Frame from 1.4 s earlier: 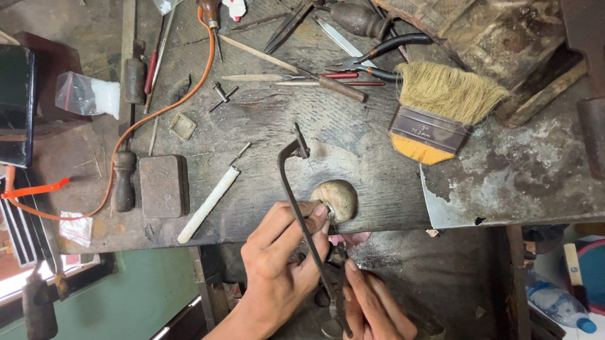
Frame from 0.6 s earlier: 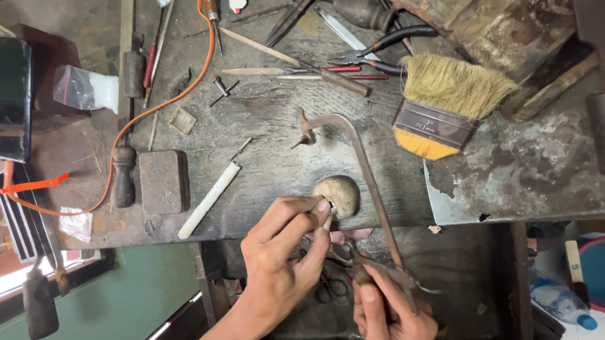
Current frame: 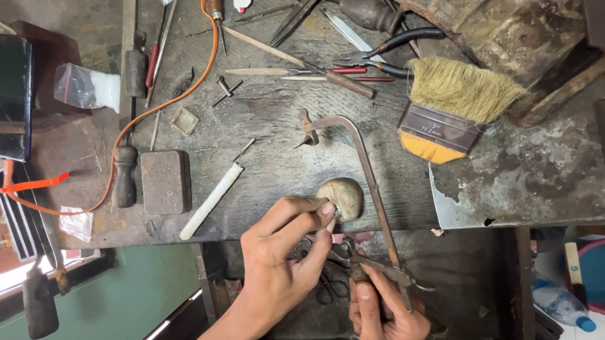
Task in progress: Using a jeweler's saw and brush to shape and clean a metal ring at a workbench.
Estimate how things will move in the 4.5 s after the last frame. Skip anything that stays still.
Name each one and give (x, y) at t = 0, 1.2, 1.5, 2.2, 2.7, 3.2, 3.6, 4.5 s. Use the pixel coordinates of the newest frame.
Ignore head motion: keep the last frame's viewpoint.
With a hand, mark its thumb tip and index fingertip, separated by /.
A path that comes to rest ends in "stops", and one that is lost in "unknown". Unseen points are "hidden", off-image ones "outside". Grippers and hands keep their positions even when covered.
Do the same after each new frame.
jeweler's saw: (378, 215) (384, 238) (357, 249) (371, 248) (403, 245) (398, 244) (372, 253) (334, 250)
right hand: (363, 285)/(364, 267) (373, 296)/(371, 279) (373, 319)/(379, 302) (371, 322)/(377, 296) (388, 320)/(378, 296) (383, 317)/(375, 297) (379, 317)/(380, 297) (377, 288)/(360, 300)

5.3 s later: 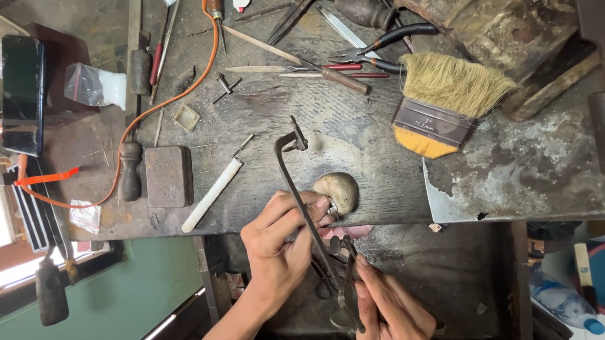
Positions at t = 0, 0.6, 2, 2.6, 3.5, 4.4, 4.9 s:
jeweler's saw: (320, 241) (320, 241) (345, 242) (354, 236) (375, 243) (363, 224) (379, 243)
right hand: (364, 280)/(359, 260) (362, 281)/(355, 261) (367, 313)/(363, 279) (370, 297)/(370, 281) (378, 303)/(374, 284) (365, 280)/(362, 266) (371, 302)/(368, 280)

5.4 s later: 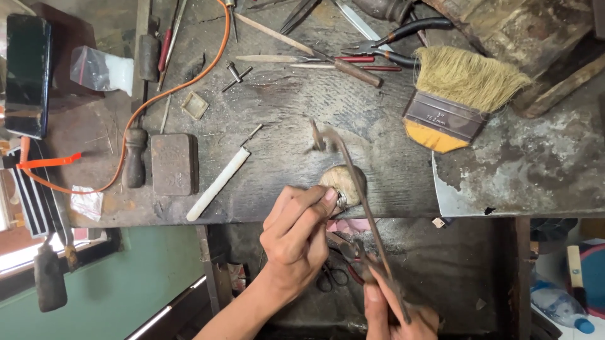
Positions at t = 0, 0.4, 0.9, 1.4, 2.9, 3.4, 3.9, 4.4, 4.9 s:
jeweler's saw: (372, 231) (371, 230) (371, 237) (377, 229) (372, 226) (366, 232) (375, 244) (372, 230) (383, 248)
left hand: (322, 203)/(333, 199) (322, 202)/(334, 199) (321, 203)/(333, 201) (325, 204)/(335, 200) (329, 210)/(336, 199) (327, 208)/(333, 200) (326, 210)/(334, 200) (326, 210)/(335, 199) (332, 212)/(332, 199)
right hand: (373, 286)/(370, 269) (376, 287)/(369, 271) (374, 291)/(372, 274) (381, 286)/(374, 268) (380, 284)/(373, 268) (377, 285)/(374, 274) (380, 295)/(377, 282) (380, 289)/(378, 274) (386, 310)/(388, 290)

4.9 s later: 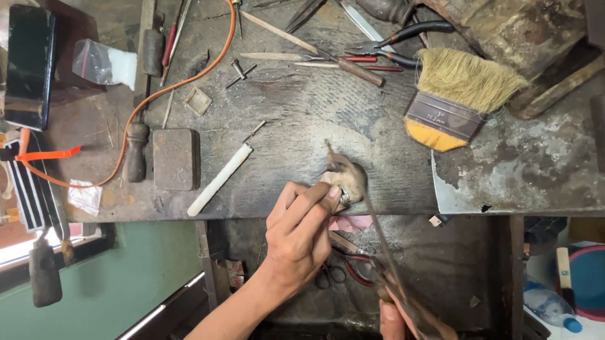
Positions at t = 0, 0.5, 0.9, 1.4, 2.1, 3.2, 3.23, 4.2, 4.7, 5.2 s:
jeweler's saw: (382, 244) (371, 225) (378, 236) (374, 227) (377, 242) (459, 250) (458, 251) (433, 243) (327, 261) (306, 262)
silver metal ring: (343, 196) (343, 197) (343, 197) (344, 197) (344, 197) (331, 195) (330, 197) (279, 196) stops
white wax stick: (220, 179) (220, 179) (220, 179) (220, 179) (220, 179) (220, 179) (220, 179) (226, 174) (272, 259) (264, 259)
left hand: (335, 206)/(335, 193) (330, 202)/(337, 193) (328, 205)/(335, 193) (328, 204)/(337, 193) (327, 203)/(337, 193) (330, 214)/(315, 190) (328, 215)/(313, 191) (220, 191)/(205, 178) (257, 270)/(264, 248) (246, 261)/(261, 243)
right hand: (384, 305)/(387, 285) (379, 277)/(379, 265) (383, 288)/(382, 274) (383, 282)/(379, 267) (379, 297)/(377, 280) (428, 317)/(433, 284) (427, 319)/(434, 284) (388, 310)/(401, 284) (334, 317)/(343, 286) (328, 317)/(333, 294)

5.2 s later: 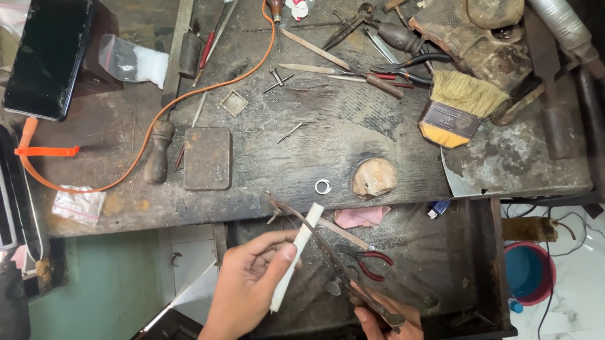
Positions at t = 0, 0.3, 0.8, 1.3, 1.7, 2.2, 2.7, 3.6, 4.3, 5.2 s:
jeweler's saw: (331, 257) (405, 238) (453, 223) (439, 216) (371, 215) (368, 197) (366, 196) (358, 216) (348, 230) (341, 217)
silver metal ring: (322, 187) (322, 187) (348, 185) (375, 174) stops
white wax stick: (296, 256) (255, 190) (238, 182) stops
left hand: (294, 250)/(302, 235) (281, 196)/(275, 175) (355, 197)/(351, 181) (386, 180)/(378, 168) (372, 183)/(371, 184) (368, 178)/(373, 188) (364, 180)/(362, 189) (367, 171)/(374, 180) (369, 175)/(368, 182) (374, 172)/(370, 184)
right hand: (361, 305)/(361, 284) (397, 296)/(399, 273) (427, 281)/(428, 267) (422, 278)/(422, 263) (414, 262)/(412, 239) (408, 240)/(398, 222) (407, 238)/(395, 221) (401, 261)/(392, 239) (400, 265)/(395, 245) (402, 254)/(393, 238)

